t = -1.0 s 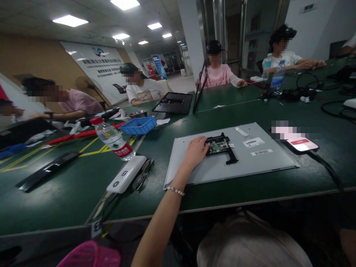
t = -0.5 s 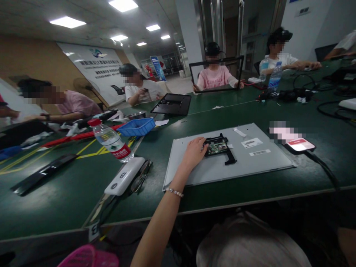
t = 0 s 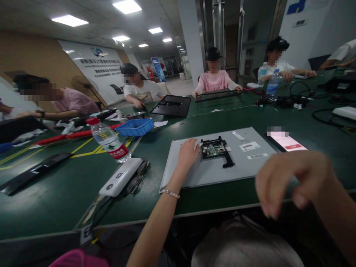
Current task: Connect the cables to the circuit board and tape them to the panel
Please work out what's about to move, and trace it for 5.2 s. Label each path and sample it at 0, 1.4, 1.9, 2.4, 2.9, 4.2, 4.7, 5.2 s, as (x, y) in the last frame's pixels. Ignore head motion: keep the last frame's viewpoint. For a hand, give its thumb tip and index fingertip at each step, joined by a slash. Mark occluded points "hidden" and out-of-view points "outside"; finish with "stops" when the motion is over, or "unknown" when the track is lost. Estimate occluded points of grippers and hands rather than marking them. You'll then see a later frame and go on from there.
left hand: (198, 145)/(198, 141) (205, 139)/(208, 140) (200, 136)/(202, 134) (188, 143)/(190, 143) (180, 139)/(183, 138) (189, 158)/(189, 156) (184, 153)/(184, 152) (183, 154)/(187, 152)

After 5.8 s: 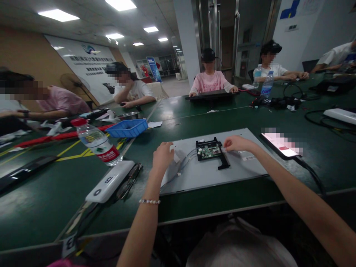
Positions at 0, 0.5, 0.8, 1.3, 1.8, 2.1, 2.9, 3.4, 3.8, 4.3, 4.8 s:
white flat ribbon cable: (225, 149) (229, 146) (229, 146) (229, 146) (231, 145) (231, 145) hidden hidden (220, 138) hidden hidden
left hand: (172, 150)/(174, 146) (203, 141)/(202, 140) (203, 141)/(203, 141) (205, 137)/(206, 138) (211, 137)/(210, 139) (205, 141)/(205, 137) (203, 149)/(199, 141) (203, 149)/(199, 141) (203, 149)/(199, 140) (206, 151)/(199, 139) (207, 152)/(200, 140)
right hand: (226, 150)/(224, 149) (232, 145)/(230, 145) (232, 145)/(229, 145) (231, 145)/(229, 145) (233, 143)/(231, 144) (233, 142)/(232, 143) (211, 139)/(210, 141) (211, 139)/(209, 139) (222, 137)/(219, 137) (221, 137)/(219, 138) (212, 141)/(211, 143)

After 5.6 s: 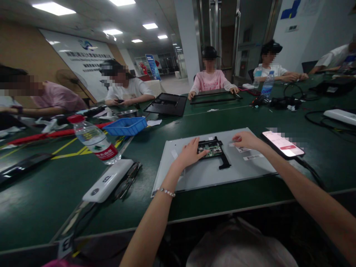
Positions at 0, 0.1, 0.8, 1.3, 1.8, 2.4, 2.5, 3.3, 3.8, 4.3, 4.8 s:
white tape strip: (174, 154) (174, 154) (174, 154) (174, 154) (174, 154) (174, 154) (174, 154) (174, 154) (174, 154) (177, 158) (180, 160)
white flat ribbon cable: (232, 145) (232, 145) (234, 148) (233, 148) (230, 150) (225, 148) (225, 149) (223, 148) (224, 145) (222, 148) (222, 148)
left hand: (208, 151)/(200, 137) (207, 151)/(200, 137) (208, 152)/(203, 136) (209, 152)/(207, 137) (212, 154)/(211, 140) (216, 155)/(217, 142) (218, 157)/(220, 144) (223, 159)/(224, 152) (212, 150)/(213, 141) (176, 152)/(176, 146) (177, 149)/(178, 149)
right hand: (234, 144)/(232, 141) (235, 145)/(233, 144) (236, 147)/(233, 148) (234, 145)/(230, 143) (233, 150)/(230, 148) (227, 148)/(225, 148) (226, 148)/(224, 149) (224, 149)/(222, 147) (227, 145)/(223, 144) (225, 148)/(221, 148) (224, 147)/(220, 148)

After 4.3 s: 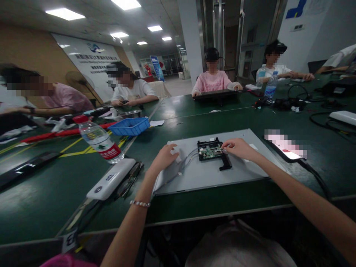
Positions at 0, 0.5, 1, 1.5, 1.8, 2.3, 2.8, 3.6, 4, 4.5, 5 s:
white tape strip: (178, 158) (181, 160) (184, 161) (186, 165) (187, 165) (186, 166) (185, 165) (186, 162) (183, 159) (179, 158) (177, 160)
left hand: (177, 152)/(177, 147) (178, 149)/(179, 149) (179, 152)/(181, 150) (186, 163)/(186, 160) (187, 163)/(184, 165) (187, 163)/(184, 165) (180, 157)/(178, 161) (182, 152)/(184, 152) (179, 153)/(182, 150) (173, 152)/(178, 150) (176, 152)/(179, 149)
right hand: (226, 149)/(222, 150) (225, 148)/(221, 149) (210, 155)/(201, 148) (190, 185)/(187, 175) (191, 185)/(190, 177) (191, 180)/(191, 176) (193, 183)/(194, 180) (227, 138)/(225, 140) (228, 150)/(226, 148) (234, 148)/(232, 148) (228, 139)/(226, 134)

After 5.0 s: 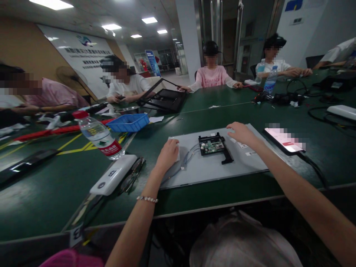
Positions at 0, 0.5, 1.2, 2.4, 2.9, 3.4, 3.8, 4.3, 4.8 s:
left hand: (177, 147)/(181, 144) (180, 148)/(182, 142) (184, 142)/(184, 134) (204, 141)/(202, 133) (207, 142)/(202, 132) (209, 145)/(203, 131) (207, 154)/(202, 133) stops
right hand: (229, 133)/(227, 129) (217, 132)/(214, 133) (227, 129)/(222, 128) (225, 133)/(220, 130) (224, 132)/(222, 133) (226, 130)/(222, 130) (219, 132)/(215, 132) (212, 135)/(212, 138) (212, 136)/(210, 138)

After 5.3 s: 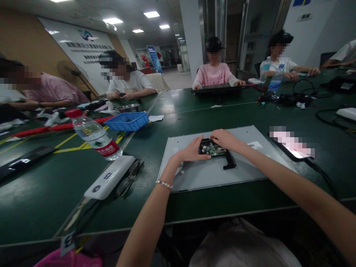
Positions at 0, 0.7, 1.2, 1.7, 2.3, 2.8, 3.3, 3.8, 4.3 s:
white flat ribbon cable: hidden hidden (236, 143) (232, 145) (230, 147) (230, 146) stops
left hand: (210, 158)/(204, 135) (210, 157)/(204, 134) (216, 153)/(220, 143) (220, 152)/(226, 146) (227, 154)/(232, 151) (227, 154)/(232, 149) (201, 137)/(203, 136) (178, 150)/(179, 148) (178, 146)/(178, 144)
right hand: (213, 138)/(211, 140) (226, 135)/(223, 134) (238, 143)/(235, 142) (236, 143)/(232, 143) (230, 148)/(229, 149) (231, 145)/(228, 146) stops

